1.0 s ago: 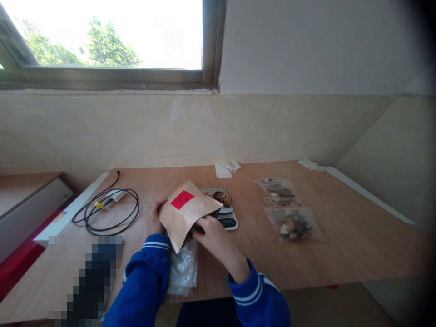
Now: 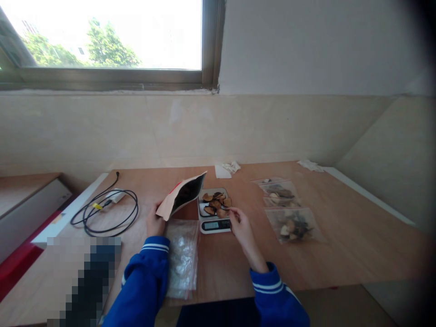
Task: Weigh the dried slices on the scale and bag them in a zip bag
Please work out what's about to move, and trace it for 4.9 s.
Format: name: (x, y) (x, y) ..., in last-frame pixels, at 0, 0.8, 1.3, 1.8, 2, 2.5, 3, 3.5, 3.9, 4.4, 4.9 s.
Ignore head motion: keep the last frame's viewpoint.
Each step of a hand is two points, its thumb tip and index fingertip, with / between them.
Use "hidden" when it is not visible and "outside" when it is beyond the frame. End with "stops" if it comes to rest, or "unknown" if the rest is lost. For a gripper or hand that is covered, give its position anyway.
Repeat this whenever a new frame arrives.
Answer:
brown paper pouch with red label: (180, 196) (180, 194) (173, 185) (166, 182) stops
dried brown slice: (224, 208) (228, 203) (238, 215) (248, 227) (247, 226) (226, 213) (201, 203) stops
left hand: (168, 211)/(166, 202) (168, 210)/(166, 202) (166, 209)/(158, 200) (165, 208)/(155, 200) (164, 209)/(156, 202) (164, 209)/(156, 201) (164, 210)/(156, 200) (164, 210)/(156, 202) (154, 212)/(142, 204) (195, 250)/(196, 235) (195, 248)/(195, 236)

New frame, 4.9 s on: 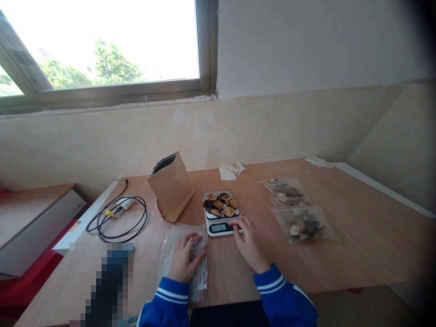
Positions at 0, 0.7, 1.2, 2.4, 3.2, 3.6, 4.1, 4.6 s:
dried brown slice: hidden (211, 196) (248, 197) (254, 206) (240, 191) (253, 208) (250, 207) (215, 193)
left hand: (203, 251)/(203, 238) (202, 252)/(201, 239) (202, 251)/(202, 239) (198, 247)/(199, 240) (190, 244)/(193, 239) (166, 244)/(163, 237) (173, 205)/(165, 199) (173, 212)/(166, 205)
right hand: (236, 225)/(229, 223) (210, 197)/(206, 196) (245, 198)/(244, 195) (249, 205)/(248, 202) (237, 191)/(236, 189) (248, 205)/(248, 203) (248, 206)/(248, 203) (212, 193)/(211, 195)

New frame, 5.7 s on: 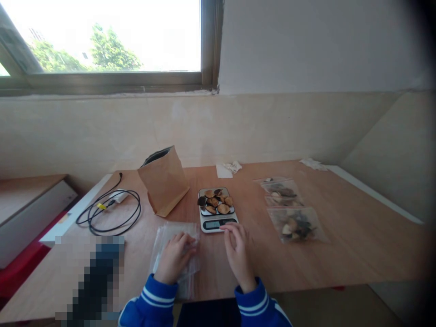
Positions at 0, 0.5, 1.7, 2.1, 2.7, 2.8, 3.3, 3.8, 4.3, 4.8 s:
clear zip bag: (178, 254) (198, 220) hidden (187, 210) (189, 218) (189, 218) (186, 215) (186, 214) (192, 214) (196, 216)
bunch of dried slices: (215, 202) (215, 202) (215, 202) (214, 200) (198, 196) (197, 201) hidden hidden hidden (195, 218)
small handful of dried slices: hidden hidden hidden hidden (219, 192) (219, 192) (219, 192) (210, 198) (204, 190) (212, 199)
left hand: (194, 248)/(194, 245) (196, 226)/(198, 220) unknown
right hand: (228, 232)/(221, 230) (214, 237)/(207, 232) (223, 208)/(224, 194) (223, 207)/(222, 202) (190, 203)/(200, 183) (191, 204)/(200, 185) (203, 206)/(202, 194) (205, 202)/(203, 199) (209, 185)/(207, 184) (220, 189)/(214, 187)

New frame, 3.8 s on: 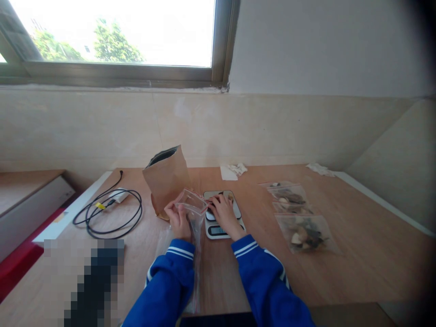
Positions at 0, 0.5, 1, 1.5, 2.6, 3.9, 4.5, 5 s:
clear zip bag: (191, 218) (197, 218) (202, 221) (203, 221) (200, 220) (198, 223) (203, 220) (223, 221)
bunch of dried slices: hidden hidden (202, 223) (200, 218) (199, 222) (197, 222) (202, 226) (224, 226)
small handful of dried slices: (218, 202) (215, 194) (220, 203) (222, 202) (218, 213) (198, 212) hidden hidden
left hand: (179, 206)/(176, 204) (187, 207)/(182, 204) (192, 207)/(190, 201) (203, 211)/(201, 200) (193, 210)/(190, 199) (188, 216)/(186, 205) (187, 227)/(182, 212) (197, 215)/(201, 212)
right hand: (210, 205)/(208, 201) (217, 188)/(214, 187) (227, 192)/(220, 190) (223, 198)/(219, 196) (222, 199)/(217, 197) (221, 211)/(217, 206) (212, 226)/(221, 207) (247, 210)/(235, 209)

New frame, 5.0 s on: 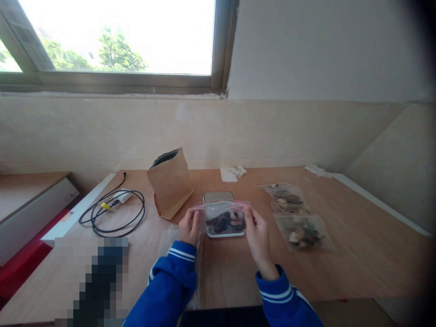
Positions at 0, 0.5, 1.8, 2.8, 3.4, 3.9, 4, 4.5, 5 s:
clear zip bag: (223, 220) (225, 222) (231, 232) stops
bunch of dried slices: (223, 223) (225, 225) (228, 233) (229, 236) stops
left hand: (198, 214)/(202, 211) (201, 216)/(204, 218) (209, 219)/(209, 224) (211, 220)/(210, 221) (212, 222)/(210, 222) (216, 223)/(214, 223) (216, 223)/(214, 224) (215, 223)/(213, 224) (218, 224)/(216, 225)
right hand: (245, 209)/(234, 208) (251, 210)/(239, 210) (260, 224)/(255, 224) (255, 225)/(253, 223) (255, 225)/(254, 225) (250, 224)/(246, 224) stops

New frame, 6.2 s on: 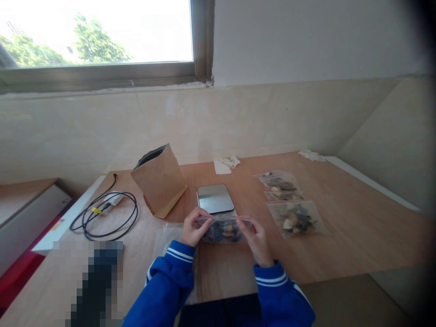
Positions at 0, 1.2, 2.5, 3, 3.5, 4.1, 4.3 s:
bunch of dried slices: (223, 232) (223, 234) (222, 237) (224, 240) stops
left hand: (212, 219)/(210, 221) (216, 225)/(215, 225) (219, 226)/(218, 225) (221, 228)/(220, 225) (223, 231)/(220, 231) stops
right hand: (238, 222)/(237, 220) (235, 224)/(233, 223) (230, 226)/(230, 226) (232, 227)/(229, 223) (226, 232)/(224, 230) (227, 230)/(228, 230) (228, 229)/(228, 230)

